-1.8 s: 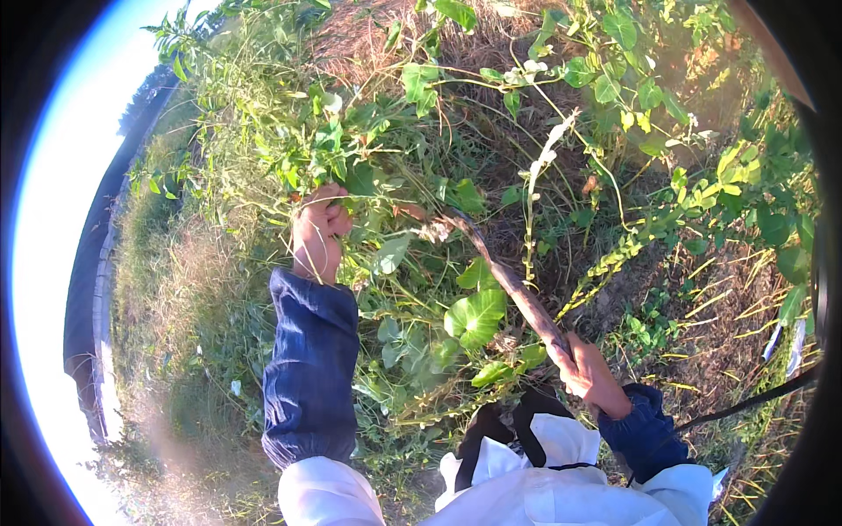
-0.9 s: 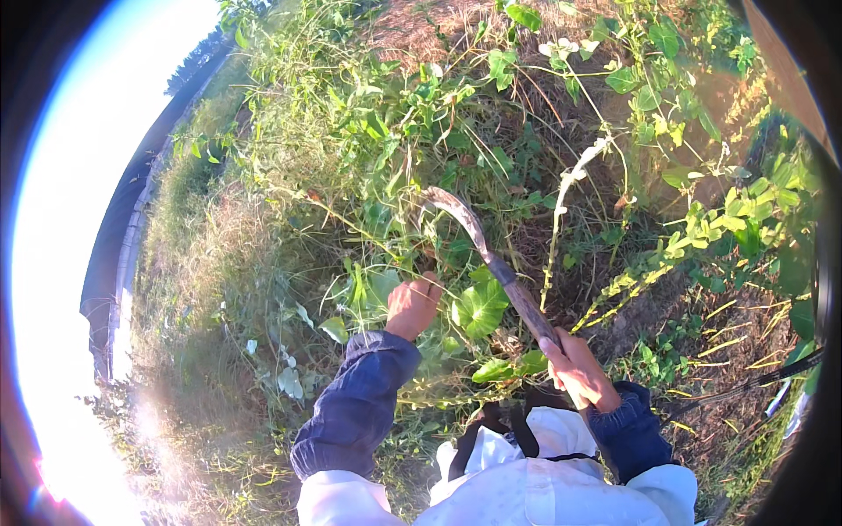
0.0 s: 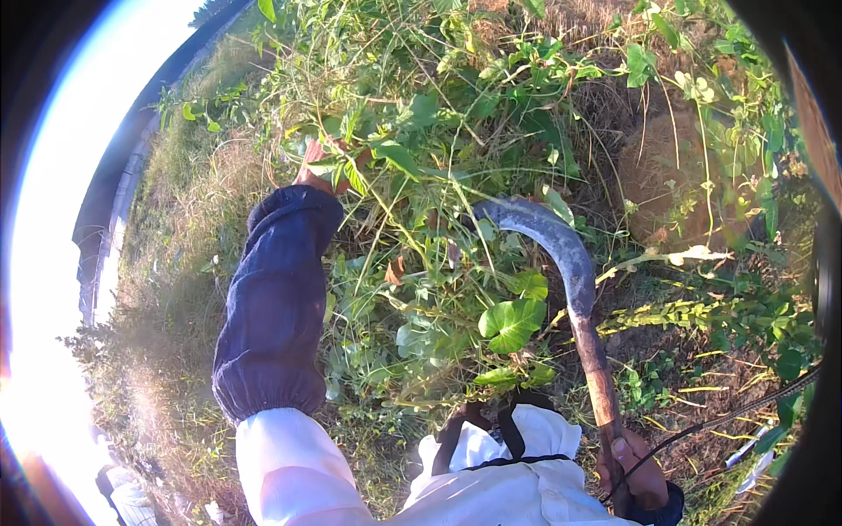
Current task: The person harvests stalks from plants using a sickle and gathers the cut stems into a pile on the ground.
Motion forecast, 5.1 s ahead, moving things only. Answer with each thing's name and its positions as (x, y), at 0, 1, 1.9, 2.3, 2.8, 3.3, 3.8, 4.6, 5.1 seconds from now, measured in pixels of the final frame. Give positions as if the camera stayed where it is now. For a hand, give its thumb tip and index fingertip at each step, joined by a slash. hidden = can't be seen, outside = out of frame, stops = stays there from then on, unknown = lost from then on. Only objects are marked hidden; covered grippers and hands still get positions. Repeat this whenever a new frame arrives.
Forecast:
sickle with wooden handle: (585, 335) (676, 369) (581, 435) (546, 421) (426, 392) (367, 375) (399, 410) (398, 365) (314, 342)
tangle of green vines: (362, 158) (410, 275) (337, 328) (321, 346) (307, 338) (286, 288) (301, 282) hidden hidden
left hand: (351, 143)/(342, 133) (409, 273)/(395, 257) (327, 310)/(327, 304) (304, 314)/(300, 302) (312, 345)/(311, 337) (276, 267)/(278, 263) (326, 242)/(331, 225) (370, 195)/(373, 195) (355, 210)/(354, 221)
right hand: (617, 438)/(602, 443) (643, 465)/(626, 467) (554, 509)/(546, 504) (530, 503)/(525, 500) (435, 475)/(443, 473) (371, 475)/(392, 478) (351, 481)/(357, 484) (355, 422)/(358, 424) (311, 389)/(298, 405)

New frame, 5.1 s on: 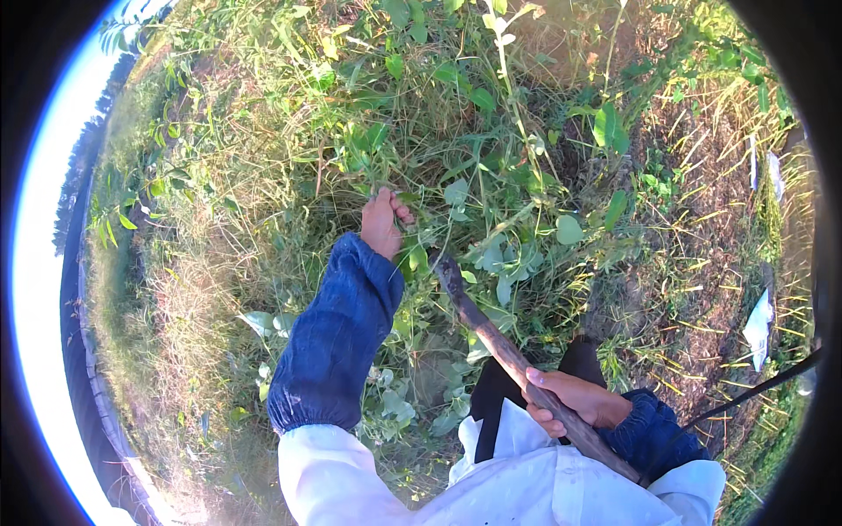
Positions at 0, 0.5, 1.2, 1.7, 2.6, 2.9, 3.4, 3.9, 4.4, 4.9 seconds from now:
sickle with wooden handle: (480, 326) (534, 380) (659, 329) (655, 387) (566, 326) (621, 357) (677, 279) (656, 269) (626, 260) (622, 225)
bunch of sesame stalks: hidden hidden (471, 182) (471, 182) (578, 268) (593, 261) (612, 206) (592, 175) (620, 168) (586, 144)
left hand: (382, 184)/(391, 194) (345, 217)/(328, 214) (411, 229)/(409, 230) (593, 259)/(585, 232) (569, 241)/(571, 248) (585, 227)/(586, 237) (610, 180)/(602, 175) (588, 165)/(572, 160) (623, 163)/(611, 152) (590, 140)/(570, 118)
right hand: (530, 369)/(533, 402) (598, 449)/(590, 478) (651, 418)/(641, 423) (633, 439)/(636, 436) (561, 334)/(561, 342) (624, 395)/(626, 401) (670, 357)/(668, 358) (657, 314)/(650, 327) (632, 290)/(627, 304) (631, 262)/(633, 269)

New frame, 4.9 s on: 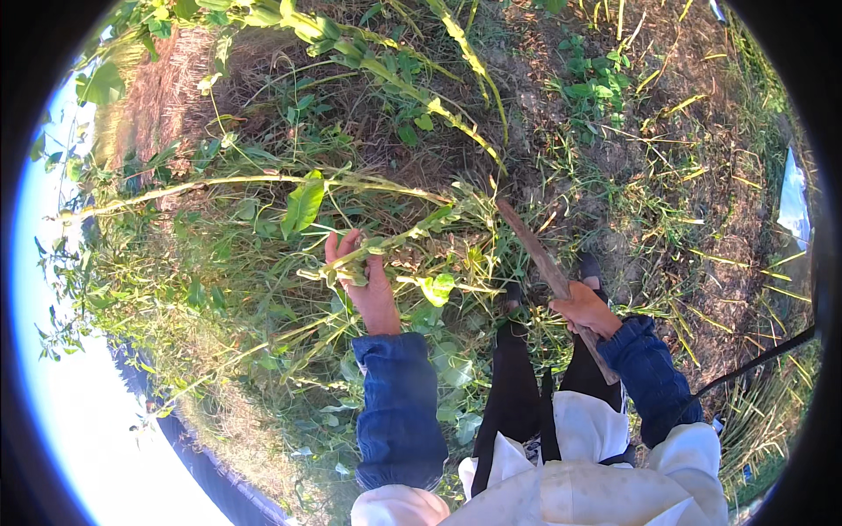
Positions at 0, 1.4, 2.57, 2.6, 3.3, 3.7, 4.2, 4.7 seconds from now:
sickle with wooden handle: (530, 246) (495, 238) (546, 281) (543, 288) (575, 306) (701, 311) (677, 309) (679, 317)
bunch of sesame stalks: (375, 252) (361, 255) (402, 345) (398, 347) (404, 372) (376, 380) (321, 415) (371, 431)
left hand: (374, 246)/(336, 234) (368, 246)/(353, 236) (390, 365)/(391, 356) (390, 369)/(392, 360) (390, 383)/(383, 373) (355, 391)/(333, 385) (303, 397)/(291, 390) (344, 419)/(328, 402)
right hand: (550, 303)/(560, 303) (528, 323)/(534, 316) (576, 342)/(584, 338) (574, 342)/(581, 336) (611, 366)/(618, 362) (698, 394)/(702, 390) (673, 365)/(678, 369) (676, 371)/(681, 371)

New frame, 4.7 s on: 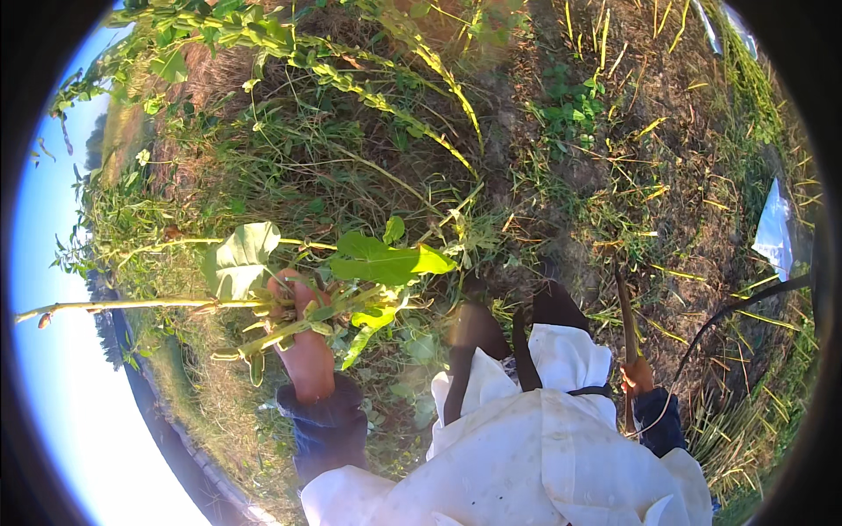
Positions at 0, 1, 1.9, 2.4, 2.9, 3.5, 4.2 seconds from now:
sickle with wooden handle: (626, 316) (614, 266) (427, 278) (581, 318) (478, 288) (580, 293) (685, 367)
bunch of sesame stalks: (316, 300) (302, 415) (305, 428) (326, 430) (358, 476) (364, 485) (478, 241)
left hand: (301, 285)/(294, 274) (216, 476)/(215, 467) (249, 497)/(249, 491) (246, 479)/(246, 478) (319, 524)/(314, 520) outside (197, 414)/(193, 412)
right hand: (620, 366)/(627, 368) (634, 355)/(635, 346) (483, 306)/(489, 298) (650, 409)/(647, 393) (564, 345)/(555, 327) (646, 369)/(650, 350) (660, 400)/(658, 408)

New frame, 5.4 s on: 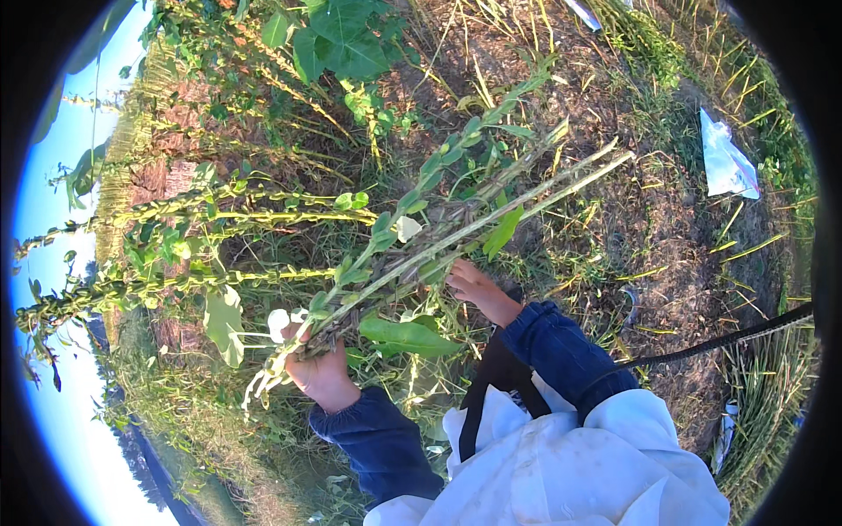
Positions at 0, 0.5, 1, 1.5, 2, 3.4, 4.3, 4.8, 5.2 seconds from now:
bunch of sesame stalks: (414, 256) (429, 215) (662, 221) (748, 340) (765, 409) (804, 359) (771, 452) (768, 454) hidden
left hand: (292, 330)/(281, 322) (315, 326)/(316, 311) (485, 197)/(485, 199) (661, 239)/(672, 243) (761, 299)/(761, 306) unknown
right hand: (448, 278)/(452, 264) (476, 214)/(458, 220) (697, 217)/(683, 197) (726, 356)/(728, 344) (724, 431)/(734, 420) (613, 464)/(610, 461) outside outside (747, 482)/(748, 480)

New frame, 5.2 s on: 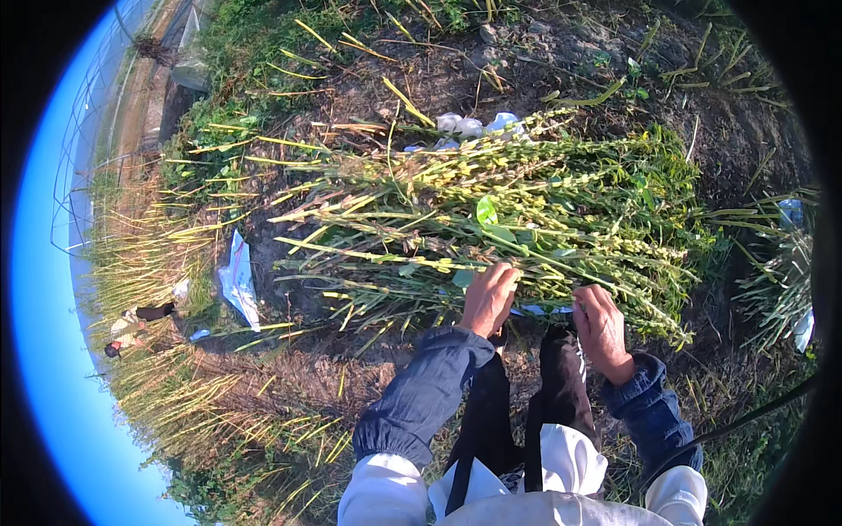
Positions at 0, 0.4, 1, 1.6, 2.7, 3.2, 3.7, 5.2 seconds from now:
long stalk with leafy vine: (454, 263) (422, 229) (408, 230) (388, 280) (431, 267) (435, 264) (451, 268) (434, 290)
left hand: (515, 287)/(517, 275) (400, 250)/(386, 227) (415, 259)/(393, 235) (353, 269)/(368, 273) (418, 272)/(431, 266) (428, 267)/(441, 247) (420, 278)/(428, 282) (394, 262)/(392, 255)
right hand: (580, 306)/(580, 297) (513, 249)/(519, 239) (482, 269)/(491, 275) (505, 252)/(498, 207) (478, 292)/(485, 315) (471, 285)/(478, 306) (489, 285)/(500, 306) (577, 346)/(588, 378)

